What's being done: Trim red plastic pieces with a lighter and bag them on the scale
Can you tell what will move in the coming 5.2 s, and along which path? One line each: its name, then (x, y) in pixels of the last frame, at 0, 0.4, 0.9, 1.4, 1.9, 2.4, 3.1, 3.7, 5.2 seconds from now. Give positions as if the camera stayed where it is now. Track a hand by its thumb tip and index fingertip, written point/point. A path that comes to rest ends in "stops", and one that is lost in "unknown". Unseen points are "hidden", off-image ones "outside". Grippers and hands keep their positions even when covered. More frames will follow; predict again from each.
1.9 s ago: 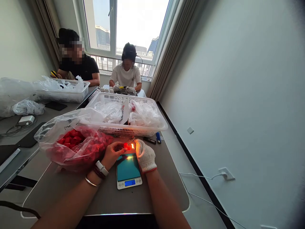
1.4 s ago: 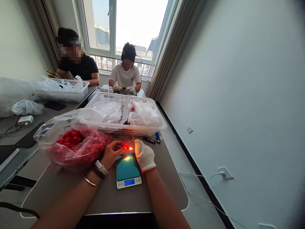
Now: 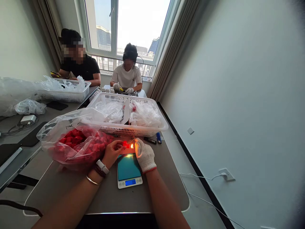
small red plastic piece: (125, 144) (126, 144) (125, 147) (125, 146) (124, 149) (124, 146) (125, 148) (127, 147) (126, 151)
left hand: (126, 147)/(124, 144) (126, 145)/(124, 143) (125, 144)/(123, 145) (127, 147)/(127, 144) (125, 146)/(121, 154) (124, 145)/(126, 145) (126, 147)/(124, 153) (127, 148)/(128, 147) (125, 147)/(120, 156)
right hand: (137, 144)/(137, 141) (141, 141)/(141, 138) (128, 150)/(126, 149) (129, 149)/(127, 151) (125, 153)/(125, 153) (131, 149)/(130, 149) (128, 152)/(125, 152) (129, 149)/(126, 153) (126, 154)/(127, 155)

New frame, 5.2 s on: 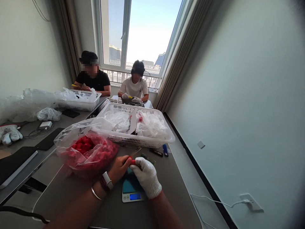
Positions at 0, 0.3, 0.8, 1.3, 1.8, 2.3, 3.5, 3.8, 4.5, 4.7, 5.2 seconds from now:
left hand: (132, 157)/(127, 166) (135, 162)/(134, 156) (131, 157)/(135, 157) (131, 157)/(127, 162) (131, 157)/(133, 159) (133, 161)/(137, 156) (135, 161)/(130, 160) (135, 160)/(132, 163) (135, 161)/(131, 166) (133, 157)/(130, 167) (136, 162)/(133, 162)
right hand: (132, 165)/(134, 166) (140, 157)/(138, 166) (136, 160)/(136, 162) (136, 161)/(136, 162) (135, 162)/(133, 163) (137, 159)/(137, 164) (137, 160)/(137, 162) (135, 162)/(134, 164) (136, 161)/(137, 166) (135, 163)/(136, 166) (137, 161)/(136, 164)

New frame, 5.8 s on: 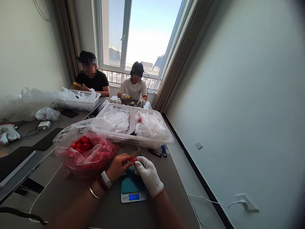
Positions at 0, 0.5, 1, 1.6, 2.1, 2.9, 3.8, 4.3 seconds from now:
left hand: (134, 161)/(133, 163) (129, 157)/(129, 165) (131, 157)/(128, 166) (132, 158)/(130, 163) (134, 161)/(133, 159) (134, 164)/(135, 159) (131, 159)/(131, 168) (134, 164)/(135, 162)

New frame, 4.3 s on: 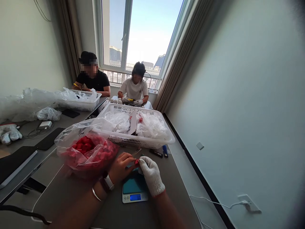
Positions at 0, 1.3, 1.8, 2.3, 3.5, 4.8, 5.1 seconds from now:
left hand: (135, 164)/(136, 162) (132, 162)/(137, 157) (132, 159)/(130, 165) (134, 162)/(134, 159) (131, 159)/(128, 166) (134, 161)/(135, 160) (133, 161)/(134, 166)
right hand: (140, 159)/(139, 166) (140, 158)/(139, 164) (135, 163)/(135, 165) (138, 160)/(138, 164) (134, 166)/(133, 166) (137, 162)/(138, 163) (137, 163)/(136, 162)

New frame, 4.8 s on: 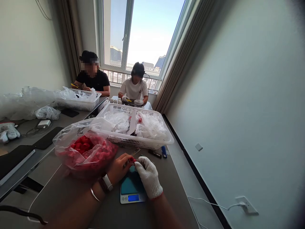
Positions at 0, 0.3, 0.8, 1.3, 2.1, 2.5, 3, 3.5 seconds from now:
small red plastic piece: (133, 160) (133, 163) (131, 163) (131, 164) (131, 161) (124, 155) hidden hidden
thin white plastic bag: (117, 122) (117, 122) (117, 122) (117, 122) (117, 122) (117, 122) (111, 119) (111, 116)
left hand: (133, 161)/(134, 160) (132, 162)/(133, 166) (132, 162)/(133, 165) (130, 160)/(130, 169) (131, 160)/(133, 161) (128, 154)/(127, 155) (127, 153)/(128, 156) (128, 154)/(130, 154)
right hand: (136, 162)/(137, 164) (136, 163)/(135, 163) (133, 165)/(131, 166) (131, 169)/(128, 171) (136, 163)/(136, 167) (133, 164)/(132, 165) (113, 118)/(111, 117) (115, 101)/(115, 102)

